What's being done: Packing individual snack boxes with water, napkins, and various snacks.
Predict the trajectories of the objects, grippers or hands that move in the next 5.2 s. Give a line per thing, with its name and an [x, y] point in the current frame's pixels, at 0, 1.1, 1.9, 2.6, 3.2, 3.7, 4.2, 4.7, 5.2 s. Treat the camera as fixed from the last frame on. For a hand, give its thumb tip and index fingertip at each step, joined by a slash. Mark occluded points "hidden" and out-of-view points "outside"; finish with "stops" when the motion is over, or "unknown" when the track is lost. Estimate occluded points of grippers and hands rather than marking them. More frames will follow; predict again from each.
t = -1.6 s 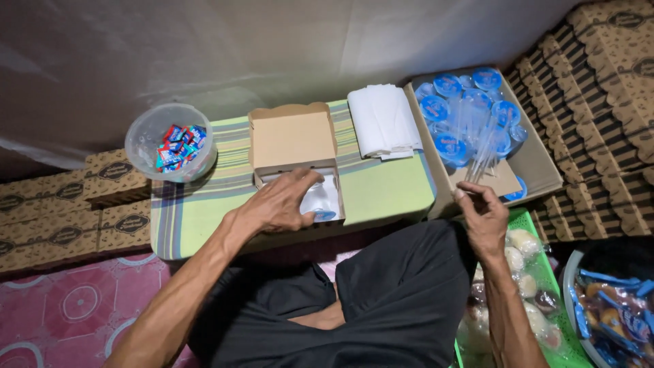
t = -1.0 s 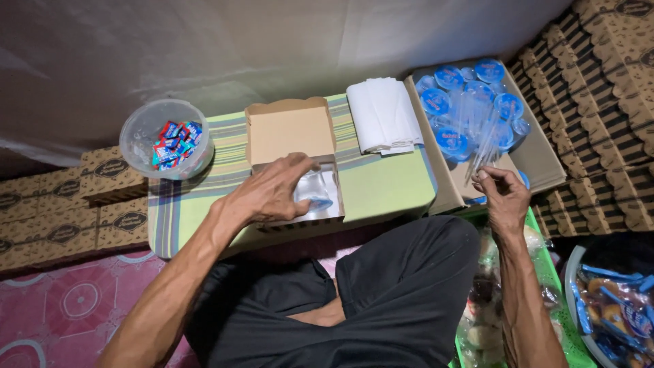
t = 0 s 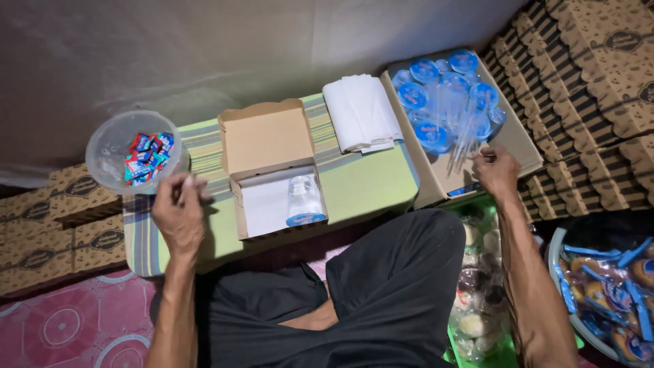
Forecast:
thin clear wrapped straw: hidden hidden [463, 159] [471, 161] [392, 169] [314, 177] hidden hidden hidden
left hand: [199, 179]/[199, 173] [198, 200]/[203, 196] [201, 202]/[202, 197] [201, 203]/[203, 198] [199, 201]/[203, 197] [195, 200]/[201, 195] stops
right hand: [479, 155]/[486, 150] [456, 167]/[455, 168] [472, 172]/[475, 168] [475, 171]/[479, 155] [433, 179]/[434, 170] [314, 192]/[321, 194] [338, 198]/[340, 188] [317, 217]/[325, 210] [308, 207]/[311, 207]

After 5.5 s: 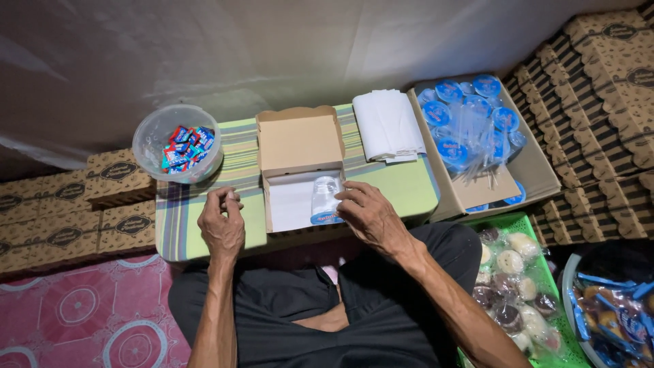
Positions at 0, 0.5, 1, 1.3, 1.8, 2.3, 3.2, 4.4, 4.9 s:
blue Susu Vanila bread packet: hidden hidden hidden hidden hidden hidden outside [414, 206] [280, 226]
left hand: [227, 195]/[233, 191] [227, 195]/[232, 192] [231, 196]/[236, 191] [234, 198]/[237, 194] [235, 201]/[237, 197] [239, 197]/[240, 195] [238, 198]/[239, 195] [220, 196]/[225, 193] [235, 273]/[225, 237]
right hand: [338, 213]/[340, 212] [336, 212]/[340, 212] [360, 241]/[363, 226] [331, 331]/[330, 323] [361, 314]/[362, 293] [633, 304]/outside outside [408, 223]/[409, 207] [281, 256]/[280, 230]

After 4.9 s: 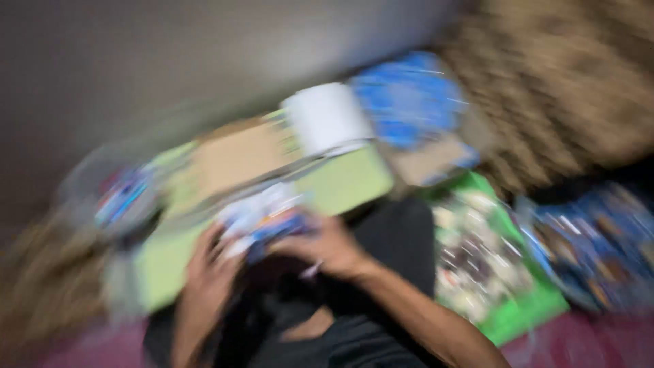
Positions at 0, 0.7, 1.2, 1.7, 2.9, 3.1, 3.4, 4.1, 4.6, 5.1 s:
blue Susu Vanila bread packet: [274, 223] [216, 188] [282, 166] [270, 183] [284, 183] [288, 185] [289, 184] [276, 187] stops
wrapped round chocolate cake: [508, 306] [508, 306] [508, 306] [508, 306] [508, 306] [508, 306] [508, 306] [508, 306] [522, 316] [537, 291]
left hand: [231, 271]/[221, 236] [215, 195]/[199, 182] [269, 171]/[266, 150] [249, 185]/[255, 172] [276, 195]/[286, 179] [276, 196]/[285, 181] [286, 196]/[285, 178] [195, 183]/[203, 189] [230, 178]/[234, 186] [227, 186]/[228, 185]
right hand: [275, 252]/[273, 226] [304, 211]/[303, 180] [311, 211]/[313, 204] [311, 209]/[311, 203] [318, 211]/[311, 207] [314, 212]/[307, 208] [336, 210]/[330, 197] [547, 286]/[545, 281] [514, 323]/[522, 303] [568, 300]/[570, 297]

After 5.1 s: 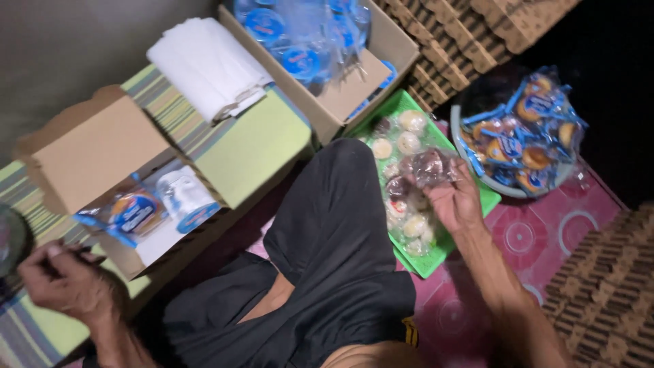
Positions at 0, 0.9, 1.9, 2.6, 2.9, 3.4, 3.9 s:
wrapped round chocolate cake: [429, 168] [120, 241] hidden [125, 258] stops
left hand: [52, 249]/[53, 248] [24, 273]/[35, 264] [27, 270]/[38, 262] outside outside outside outside
right hand: [452, 165]/[453, 161] [124, 273]/[72, 228] [153, 288]/[111, 272] [200, 162]/[197, 155] [190, 168]/[189, 167] [193, 166]/[192, 168] [192, 165]/[182, 152]

